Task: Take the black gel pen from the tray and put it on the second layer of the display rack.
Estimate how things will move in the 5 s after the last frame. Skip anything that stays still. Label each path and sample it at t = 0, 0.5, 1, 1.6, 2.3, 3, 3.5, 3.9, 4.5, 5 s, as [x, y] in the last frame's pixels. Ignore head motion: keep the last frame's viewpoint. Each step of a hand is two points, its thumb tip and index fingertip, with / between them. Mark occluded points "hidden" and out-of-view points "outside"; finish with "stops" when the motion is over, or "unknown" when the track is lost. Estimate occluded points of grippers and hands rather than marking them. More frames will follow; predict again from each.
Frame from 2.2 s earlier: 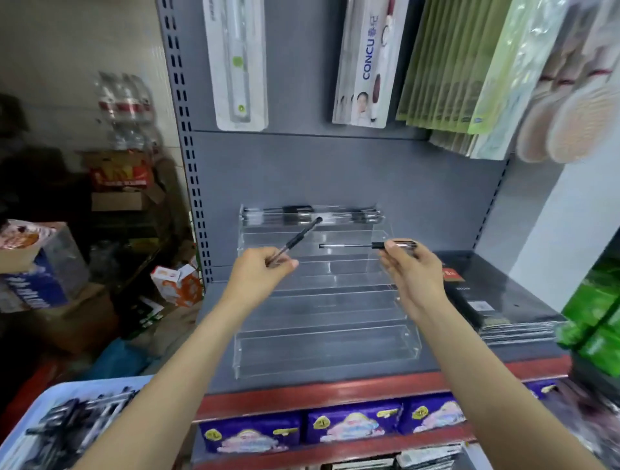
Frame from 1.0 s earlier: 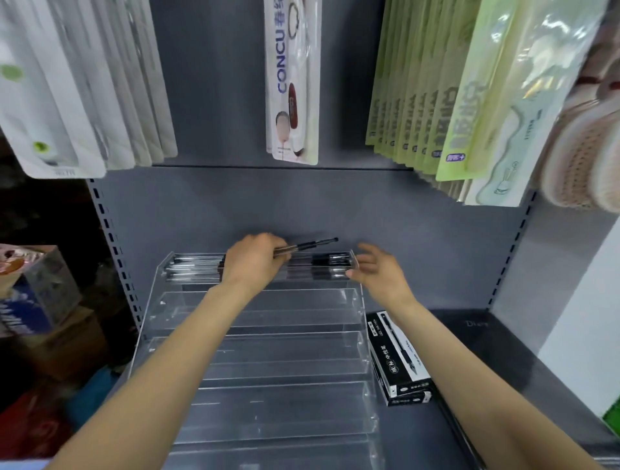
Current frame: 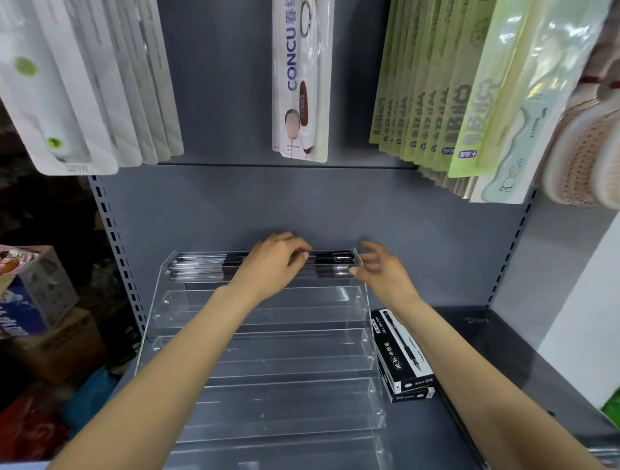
black gel pen: hidden hidden hidden hidden hidden outside outside [114, 429] [283, 291] [316, 259]
black gel pen: hidden hidden hidden hidden hidden outside outside [58, 380] [228, 238] [283, 208]
left hand: [305, 252]/[309, 248] [300, 262]/[305, 253] [170, 371]/[180, 368] outside outside outside outside [77, 439]/[50, 452] [250, 297]/[219, 295] [277, 257]/[268, 251]
right hand: [349, 267]/[360, 240] [351, 264]/[357, 250] [237, 385]/[231, 370] outside outside outside outside [131, 410]/[123, 415] [344, 303]/[344, 297] [363, 267]/[369, 257]

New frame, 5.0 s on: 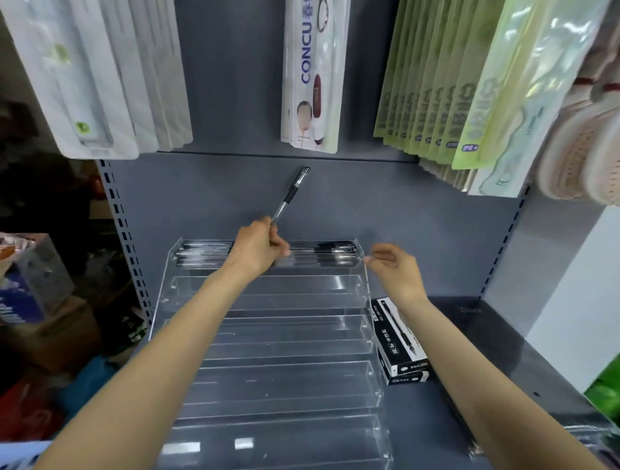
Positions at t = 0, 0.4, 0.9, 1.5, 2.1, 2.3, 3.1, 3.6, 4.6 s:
black gel pen: [289, 198] [278, 203] [292, 207] [315, 250] [317, 284] [322, 288] [324, 290] [309, 295] [309, 295]
left hand: [281, 246]/[274, 239] [279, 248]/[266, 241] [277, 247]/[271, 245] [292, 254]/[279, 258] [292, 272]/[295, 272] [296, 277]/[299, 275] [288, 279]/[283, 291] [271, 303]/[275, 296] outside
right hand: [364, 256]/[370, 247] [349, 256]/[343, 242] [345, 256]/[339, 239] [340, 252]/[339, 229] [358, 280]/[359, 251] [359, 279]/[360, 250] [358, 281]/[362, 251] [323, 299]/[312, 278] outside

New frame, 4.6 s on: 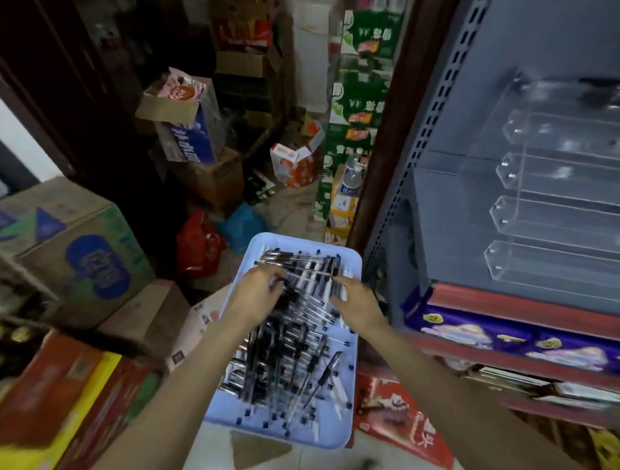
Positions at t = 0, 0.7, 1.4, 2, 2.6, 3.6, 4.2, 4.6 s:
black gel pen: hidden hidden [300, 267] [394, 195] outside [595, 132] [595, 132] hidden
black gel pen: hidden hidden [287, 259] [391, 198] [604, 80] outside outside [578, 132]
left hand: [278, 281]/[283, 273] [276, 296]/[283, 277] [278, 271]/[281, 270] [390, 221]/[378, 236] [558, 106]/[550, 104] [582, 94]/[591, 91] [557, 98]/[541, 68] [537, 120]/[527, 104]
right hand: [333, 295]/[333, 273] [309, 281]/[313, 269] [309, 280]/[316, 292] [418, 196]/[422, 172] outside outside outside [619, 130]/[613, 128]

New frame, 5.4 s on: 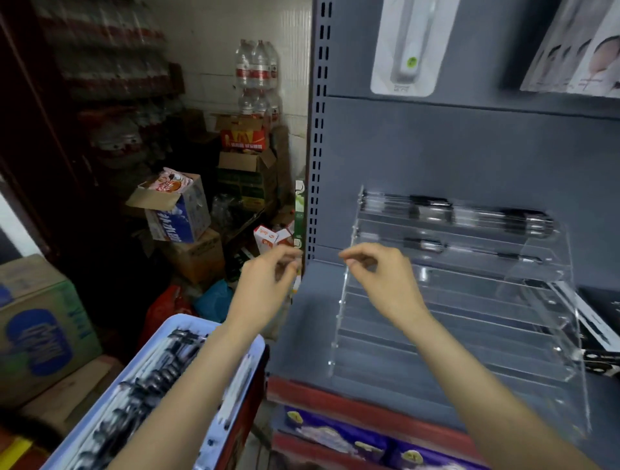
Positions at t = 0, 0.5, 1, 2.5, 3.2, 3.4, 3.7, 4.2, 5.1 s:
black gel pen: hidden hidden [230, 364] [320, 252] [401, 238] [397, 241] [397, 241] [409, 244] hidden
black gel pen: hidden hidden [219, 362] [303, 249] [371, 218] [372, 218] [378, 211] [413, 222] [393, 239]
left hand: [294, 260]/[302, 253] [153, 336]/[163, 332] [175, 371]/[185, 342] [281, 260]/[284, 265] [351, 233]/[352, 240] [353, 230]/[352, 238] [356, 224]/[354, 230] [385, 225]/[382, 212] [358, 240]/[355, 224]
right hand: [349, 261]/[337, 257] [204, 344]/[208, 336] [215, 359]/[232, 358] [359, 246]/[356, 243] [434, 238]/[436, 237] [430, 241]/[432, 239] [433, 242]/[432, 243] [455, 221]/[449, 213] [424, 237]/[418, 238]

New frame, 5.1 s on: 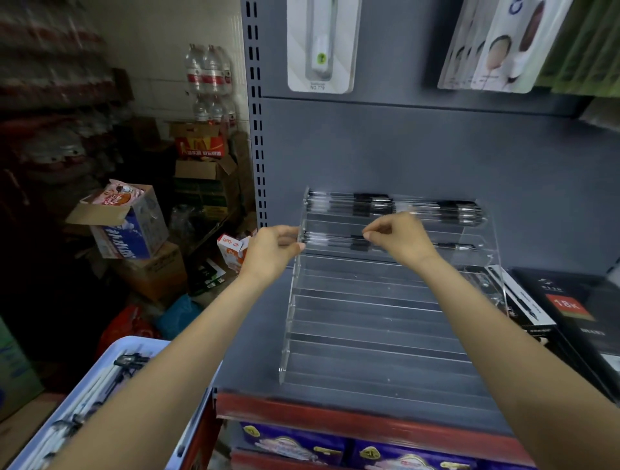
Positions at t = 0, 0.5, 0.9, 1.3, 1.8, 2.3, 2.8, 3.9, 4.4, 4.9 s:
black gel pen: hidden hidden hidden hidden [147, 360] [142, 367] [129, 314] [344, 227] [344, 234] [344, 234]
black gel pen: hidden hidden hidden hidden [139, 365] [133, 368] [121, 310] [303, 213] [310, 220] [357, 217]
left hand: [303, 241]/[301, 225] [299, 243]/[299, 229] [225, 252]/[234, 243] [110, 346]/[122, 341] [110, 392]/[120, 359] [110, 375]/[119, 365] [134, 310]/[126, 321] [297, 222]/[304, 215] [302, 225]/[308, 217] [311, 223]/[304, 193]
right hand: [367, 233]/[362, 234] [356, 238]/[350, 242] [263, 244]/[252, 243] [140, 340]/[140, 333] [159, 373]/[172, 351] [155, 379]/[164, 385] [143, 323]/[153, 319] [379, 226]/[377, 221] [373, 223]/[369, 221] [399, 218]/[393, 213]

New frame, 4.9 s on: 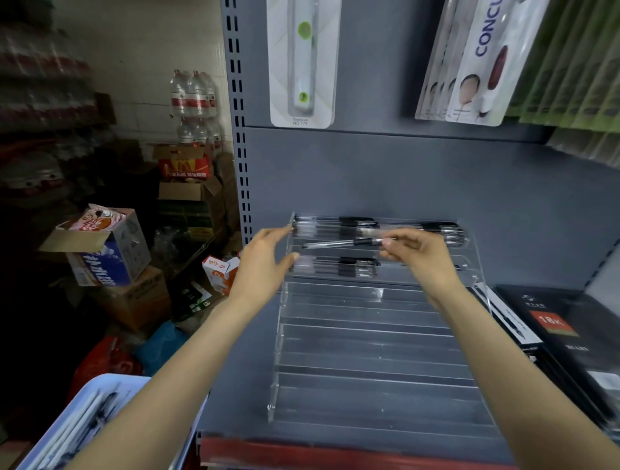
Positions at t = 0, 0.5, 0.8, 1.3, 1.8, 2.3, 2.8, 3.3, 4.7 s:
black gel pen: [344, 243] [333, 261] [332, 262] hidden hidden hidden hidden hidden hidden
black gel pen: hidden hidden hidden hidden hidden [102, 445] [97, 411] [126, 331] [331, 262]
black gel pen: hidden hidden hidden hidden hidden [93, 453] [92, 423] [120, 337] [282, 258]
left hand: [298, 250]/[290, 219] [293, 267]/[290, 240] [293, 265]/[288, 242] [239, 273]/[245, 263] [74, 397]/[87, 391] [68, 463]/[87, 434] [71, 424]/[85, 410] [134, 331]/[105, 357] [292, 256]/[293, 252]
right hand: [385, 243]/[378, 238] [367, 257]/[369, 255] [367, 258]/[366, 258] [279, 266]/[273, 265] [116, 391]/[122, 381] [105, 457]/[118, 447] [89, 423]/[94, 437] [144, 335]/[165, 325] [362, 261]/[361, 261]

